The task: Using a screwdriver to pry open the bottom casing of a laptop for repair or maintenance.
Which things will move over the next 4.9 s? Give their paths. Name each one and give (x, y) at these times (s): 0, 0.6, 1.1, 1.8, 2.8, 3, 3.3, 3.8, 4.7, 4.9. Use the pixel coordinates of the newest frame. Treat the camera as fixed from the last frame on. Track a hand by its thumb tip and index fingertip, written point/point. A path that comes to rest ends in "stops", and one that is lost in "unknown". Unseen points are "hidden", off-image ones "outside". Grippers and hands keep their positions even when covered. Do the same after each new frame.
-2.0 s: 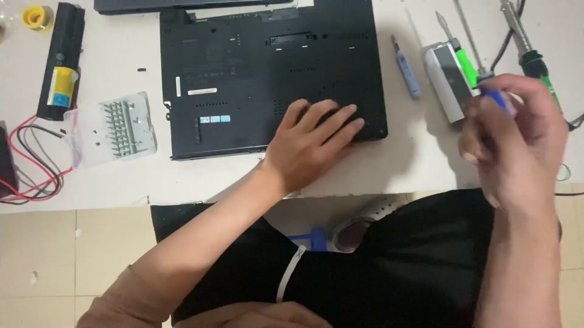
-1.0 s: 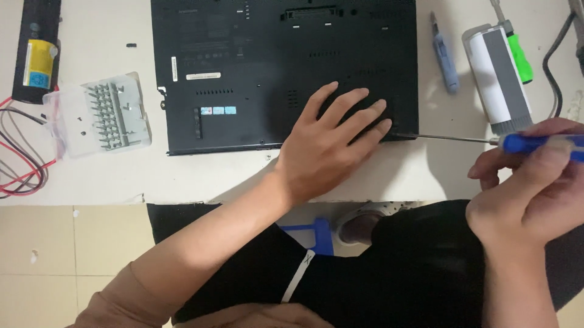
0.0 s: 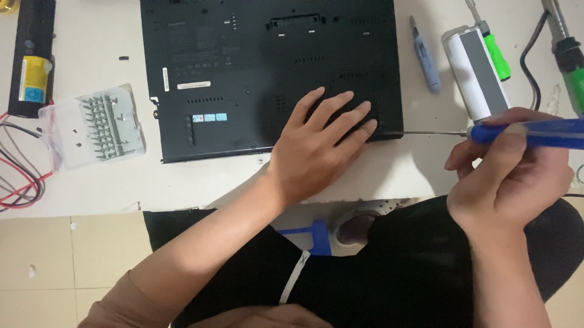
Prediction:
blue-handled screwdriver: (481, 134) (491, 137) (519, 126) (530, 119) (538, 160) (544, 164) (537, 170) (548, 178) (544, 179) (544, 151)
left hand: (370, 136)/(374, 125) (367, 134)/(383, 124) (370, 146)/(387, 139) (357, 146)/(374, 141) (352, 141)/(379, 137) (348, 139)/(379, 137) (344, 138)/(380, 135) (362, 145)/(378, 137) (367, 144)/(383, 136) (357, 140)/(382, 133)
right hand: (514, 125)/(486, 122) (476, 121)/(482, 125) (510, 111)/(499, 169) (479, 105)/outside outside outside outside outside outside (521, 120)/outside

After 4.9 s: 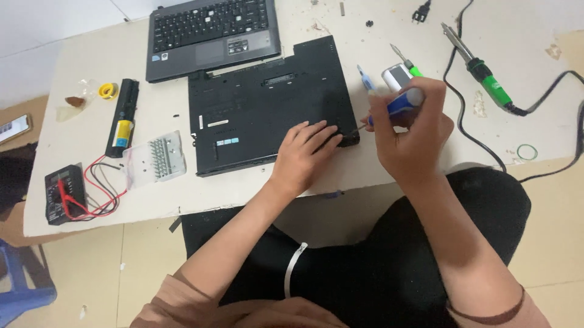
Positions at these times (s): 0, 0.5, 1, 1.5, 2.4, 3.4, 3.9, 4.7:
blue-handled screwdriver: (391, 109) (356, 89) (360, 83) (359, 104) (365, 103) (348, 98) (372, 88) (390, 77)
left hand: (325, 144)/(339, 135) (332, 142)/(338, 134) (330, 133)/(335, 127) (331, 142)/(337, 135) (342, 139)/(339, 132) (347, 143)/(336, 129) (343, 142)/(340, 133) (339, 145)/(333, 136)
right hand: (371, 96)/(401, 91) (348, 100)/(344, 63) (345, 98)/(353, 70) (340, 114)/(354, 91) (354, 115)/(357, 92) (329, 107)/(370, 90) (363, 67)/(382, 57) (397, 45)/(412, 40)

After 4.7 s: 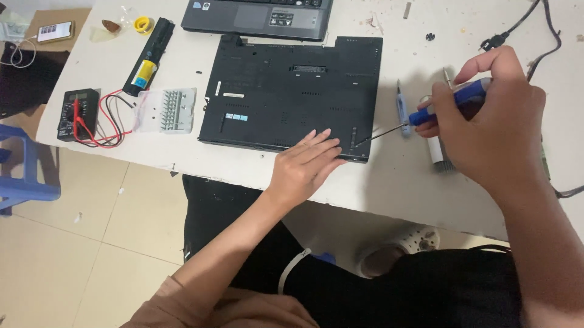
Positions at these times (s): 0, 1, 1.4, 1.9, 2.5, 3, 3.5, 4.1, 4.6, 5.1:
blue-handled screwdriver: (419, 118) (409, 120) (407, 120) (408, 120) (407, 121) (400, 129) (361, 138) (382, 131) (382, 136) (371, 137)
left hand: (344, 162)/(341, 152) (342, 158)/(344, 155) (340, 157)/(346, 154) (337, 154)/(346, 153) (340, 156)/(346, 154) (347, 159)/(346, 155) (347, 152)/(346, 154) stops
right hand: (439, 85)/(458, 85) (421, 83)/(442, 83) (417, 88)/(442, 86) (420, 89)/(447, 86) (414, 86)/(441, 85) (380, 105)/(413, 125) (357, 145)/(378, 140) (356, 137)/(408, 133) (379, 149)/(373, 129) (363, 147)/(370, 129)

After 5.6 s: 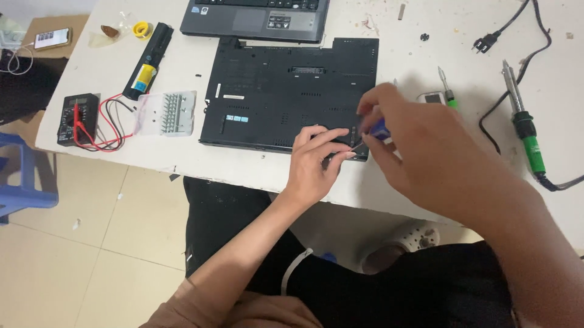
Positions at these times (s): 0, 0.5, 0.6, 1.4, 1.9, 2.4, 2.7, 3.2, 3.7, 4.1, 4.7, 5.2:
blue-handled screwdriver: (376, 130) (397, 128) (409, 129) (415, 126) (410, 127) (408, 128) stops
left hand: (350, 150)/(351, 149) (352, 161)/(350, 149) (348, 161)/(349, 150) (337, 152)/(349, 152) (346, 156)/(346, 151) (345, 155)/(343, 151) (344, 154)/(343, 151) (345, 153)/(343, 152) (344, 153)/(343, 152) (345, 153)/(343, 152) (337, 154)/(348, 152) (344, 154)/(347, 149)
right hand: (371, 143)/(366, 119) (357, 116)/(404, 129) (382, 112)/(419, 119) (417, 89)/(450, 111) (411, 90)/(443, 111) (407, 92)/(439, 112) (405, 93)/(440, 109) (402, 94)/(434, 112) (403, 97)/(434, 107) (404, 93)/(432, 113) (406, 97)/(436, 112) (409, 98)/(439, 110)

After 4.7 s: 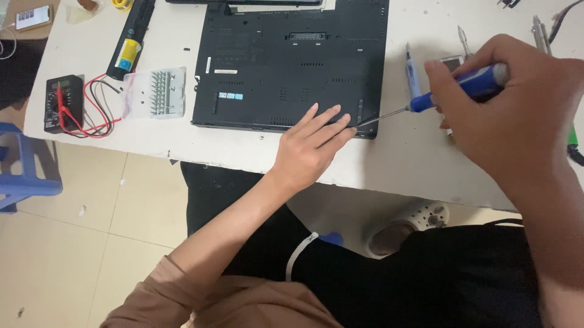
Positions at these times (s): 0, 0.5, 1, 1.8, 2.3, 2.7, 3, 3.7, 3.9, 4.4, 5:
blue-handled screwdriver: (421, 103) (421, 102) (419, 103) (416, 107) (420, 104) (420, 104) (418, 106) (409, 108) (395, 108) (395, 107) (398, 102)
right hand: (422, 63)/(458, 80) (426, 65)/(462, 77) (424, 65)/(461, 79) (417, 71)/(458, 84) (424, 63)/(459, 84) (425, 65)/(461, 76) (423, 64)/(456, 83) (381, 86)/(429, 97) (389, 118)/(399, 104) (394, 118)/(412, 93) (401, 114)/(403, 84)

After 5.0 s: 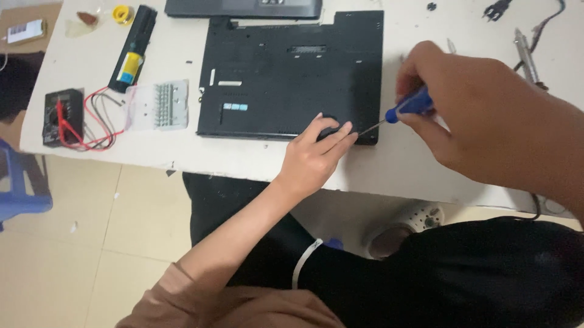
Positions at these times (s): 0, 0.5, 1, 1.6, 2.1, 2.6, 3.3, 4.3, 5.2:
blue-handled screwdriver: (401, 111) (391, 114) (407, 129) (419, 133) (420, 134) (449, 133) (469, 116) (445, 138) (434, 137)
left hand: (345, 138)/(353, 135) (341, 134)/(353, 132) (336, 137)/(352, 134) (331, 142)/(353, 134) (319, 141)/(351, 133) (331, 138)/(354, 133) (336, 135)/(359, 137) (350, 135)/(355, 139) (354, 138)/(354, 139)
right hand: (405, 122)/(406, 95) (395, 123)/(390, 114) (405, 145)/(421, 121) (409, 133)/(476, 152) (412, 133)/(464, 130) (461, 116)/(477, 133) (505, 98)/(518, 98) (471, 121)/(479, 120) (446, 125)/(459, 122)

